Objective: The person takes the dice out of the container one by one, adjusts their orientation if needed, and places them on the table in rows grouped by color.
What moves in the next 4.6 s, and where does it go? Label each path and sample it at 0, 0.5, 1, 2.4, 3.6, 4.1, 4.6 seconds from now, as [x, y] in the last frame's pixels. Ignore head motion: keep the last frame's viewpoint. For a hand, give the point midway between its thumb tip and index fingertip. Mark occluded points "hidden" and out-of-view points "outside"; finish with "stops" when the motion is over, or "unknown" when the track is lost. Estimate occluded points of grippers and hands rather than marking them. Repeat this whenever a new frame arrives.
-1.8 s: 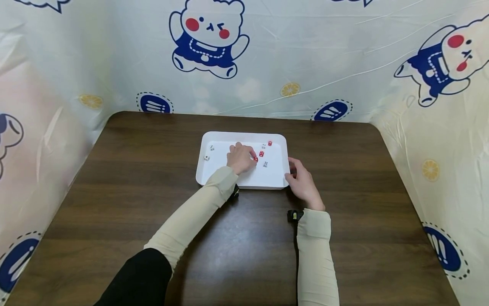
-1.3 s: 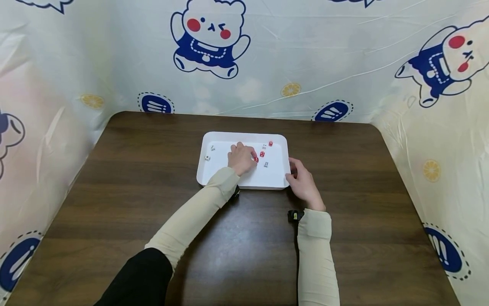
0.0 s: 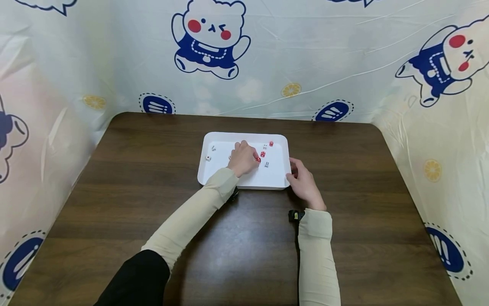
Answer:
red die: [258, 159] [259, 160] [258, 163] [252, 181] [247, 193] [247, 196] [245, 198]
left hand: [250, 162] [250, 163] [249, 165] [243, 184] [240, 196] [238, 199] [237, 201]

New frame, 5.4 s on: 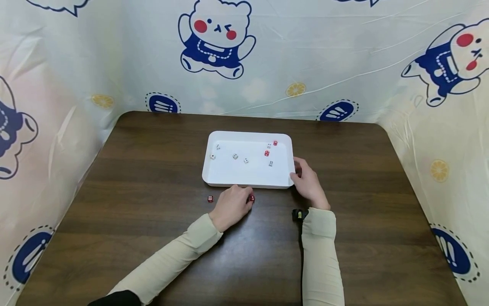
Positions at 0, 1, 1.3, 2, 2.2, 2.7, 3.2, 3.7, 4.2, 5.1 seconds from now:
left hand: [243, 201] [241, 203] [241, 200] [245, 173] [248, 162] [255, 146] [257, 150] [259, 148] [259, 152] [258, 154]

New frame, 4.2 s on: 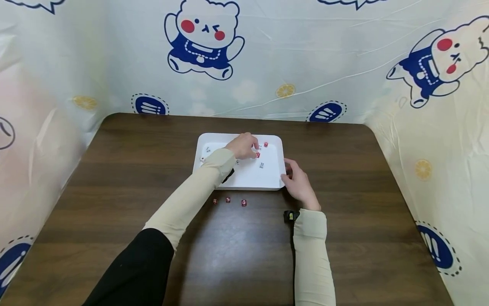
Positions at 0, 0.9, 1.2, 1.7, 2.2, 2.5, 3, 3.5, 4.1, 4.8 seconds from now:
red die: [258, 155] [258, 154] [258, 154] [258, 155] [257, 154] [258, 153] [258, 153] [256, 156] [253, 162] [254, 168]
left hand: [249, 153] [248, 156] [248, 156] [247, 156] [248, 155] [248, 155] [249, 156] [246, 159] [244, 164] [243, 170]

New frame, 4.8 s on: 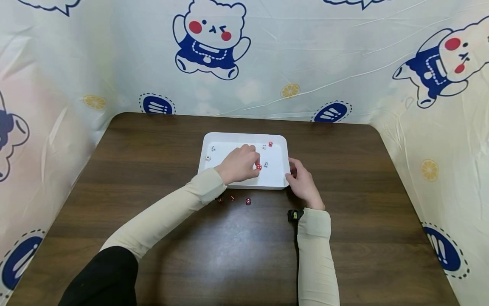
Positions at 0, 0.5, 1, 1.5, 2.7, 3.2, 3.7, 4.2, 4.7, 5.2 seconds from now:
red die: [259, 167] [260, 173] [261, 180] [261, 185] [262, 197] stops
left hand: [248, 169] [251, 175] [251, 181] [252, 188] [251, 198] stops

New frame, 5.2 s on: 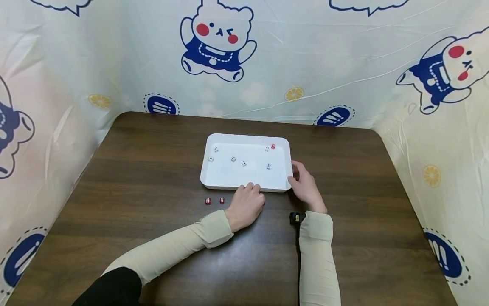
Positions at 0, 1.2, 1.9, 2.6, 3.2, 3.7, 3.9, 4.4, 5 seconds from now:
left hand: [252, 202] [253, 193] [254, 170] [262, 138] [266, 142] [266, 146] [266, 146] [267, 145] [267, 151]

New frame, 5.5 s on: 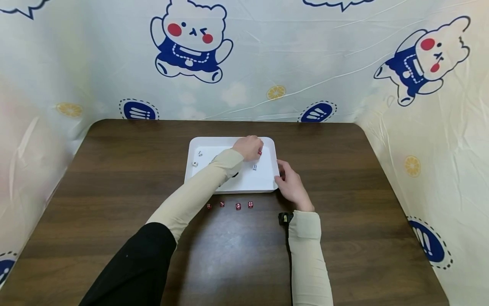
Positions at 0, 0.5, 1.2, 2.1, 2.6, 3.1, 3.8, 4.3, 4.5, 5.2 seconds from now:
red die: [260, 152] [259, 152] [259, 153] [255, 155] [255, 158] [257, 165] [260, 173] [261, 178] [262, 182] [264, 194]
left hand: [251, 154] [250, 154] [250, 155] [247, 158] [247, 160] [248, 166] [250, 173] [252, 179] [253, 182] [255, 196]

